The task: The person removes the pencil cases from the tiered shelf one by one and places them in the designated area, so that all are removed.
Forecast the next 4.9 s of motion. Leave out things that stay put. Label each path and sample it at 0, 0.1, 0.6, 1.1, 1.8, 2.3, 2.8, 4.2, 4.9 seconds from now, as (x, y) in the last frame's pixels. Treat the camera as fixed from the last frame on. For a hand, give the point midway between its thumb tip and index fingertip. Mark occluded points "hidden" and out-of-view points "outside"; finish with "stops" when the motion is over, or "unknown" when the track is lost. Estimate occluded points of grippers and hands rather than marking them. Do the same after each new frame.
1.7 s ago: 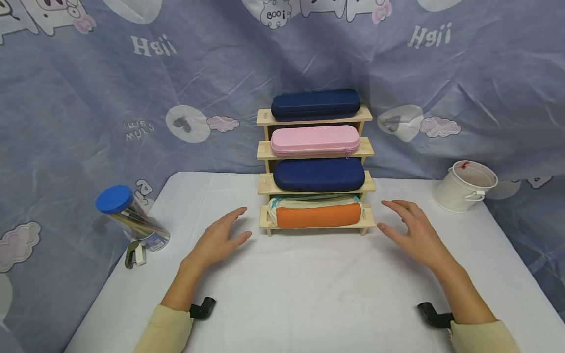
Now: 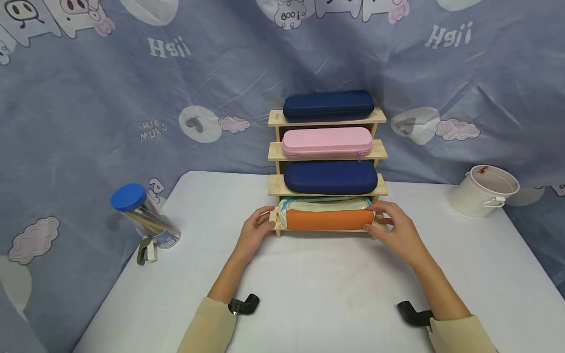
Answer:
orange and cream fabric pencil case: (327, 215) (327, 214) (328, 216) (329, 216) (337, 220) (354, 224) (372, 227) (416, 231) (436, 232)
right hand: (372, 217) (374, 218) (375, 222) (377, 225) (387, 229) (407, 232) (428, 237) (479, 246) (502, 250)

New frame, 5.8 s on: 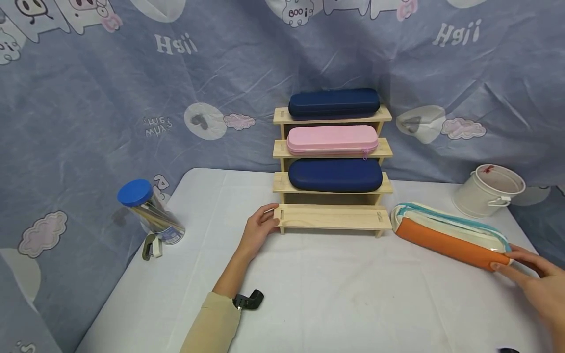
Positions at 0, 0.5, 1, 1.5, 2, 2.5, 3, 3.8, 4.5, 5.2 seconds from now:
right hand: (505, 255) (503, 253) (492, 231) (457, 218) (431, 207) (412, 197) (401, 189) (388, 173) (376, 177) (372, 181)

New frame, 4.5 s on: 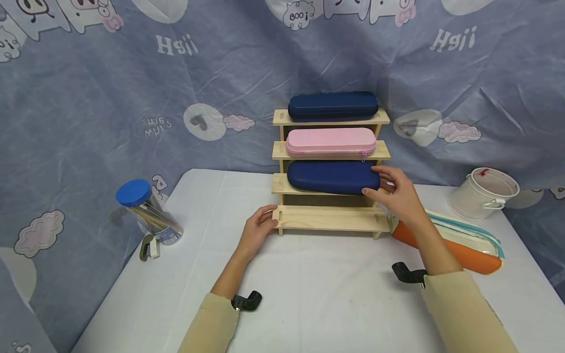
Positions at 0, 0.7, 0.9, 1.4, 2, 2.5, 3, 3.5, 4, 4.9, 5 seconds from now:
navy blue hard pencil case: (334, 177) (332, 177) (332, 178) (333, 178) (334, 180) (335, 183) (338, 188) (343, 193) (349, 197) (361, 209) (362, 210)
right hand: (374, 178) (371, 182) (370, 181) (366, 183) (369, 186) (371, 192) (375, 199) (380, 203) (387, 209) (402, 221) (403, 222)

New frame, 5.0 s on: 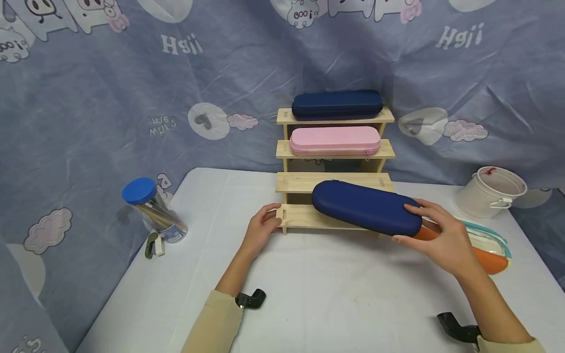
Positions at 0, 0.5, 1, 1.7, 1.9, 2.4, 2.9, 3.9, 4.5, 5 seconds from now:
navy blue hard pencil case: (366, 209) (377, 213) (391, 224) (402, 238) (403, 244) (408, 250) (425, 258) (451, 275) (451, 280) (449, 280)
right hand: (408, 221) (419, 226) (435, 238) (445, 252) (446, 255) (454, 261) (472, 268) (504, 289) (504, 292) (511, 286)

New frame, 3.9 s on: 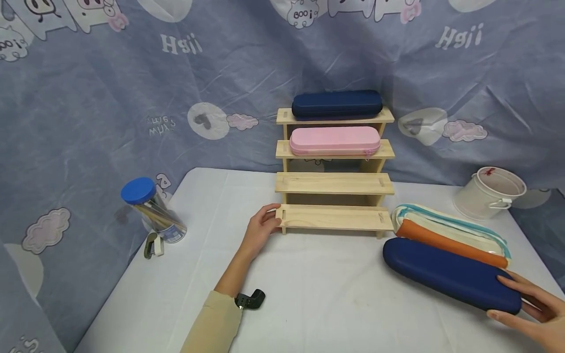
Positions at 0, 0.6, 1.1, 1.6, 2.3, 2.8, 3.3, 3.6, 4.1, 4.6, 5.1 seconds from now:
right hand: (504, 289) (504, 293) (511, 286) (501, 258) (462, 237) (440, 224) (425, 213) (413, 209) (406, 192) (397, 182) (385, 179)

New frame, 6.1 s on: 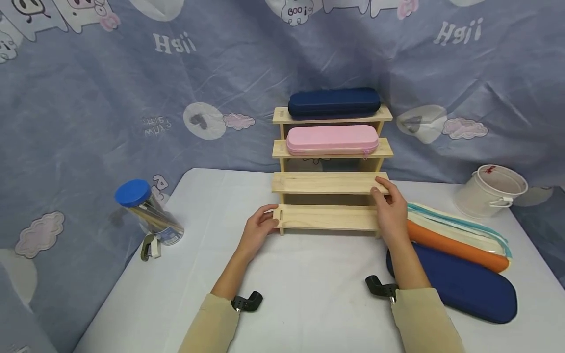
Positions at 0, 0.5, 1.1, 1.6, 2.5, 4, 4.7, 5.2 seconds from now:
pink hard pencil case: (332, 139) (332, 139) (332, 139) (332, 139) (332, 139) (335, 141) (322, 143) (315, 147)
left hand: (284, 213) (284, 213) (284, 212) (281, 204) (290, 149) (308, 146) (296, 146) (286, 151)

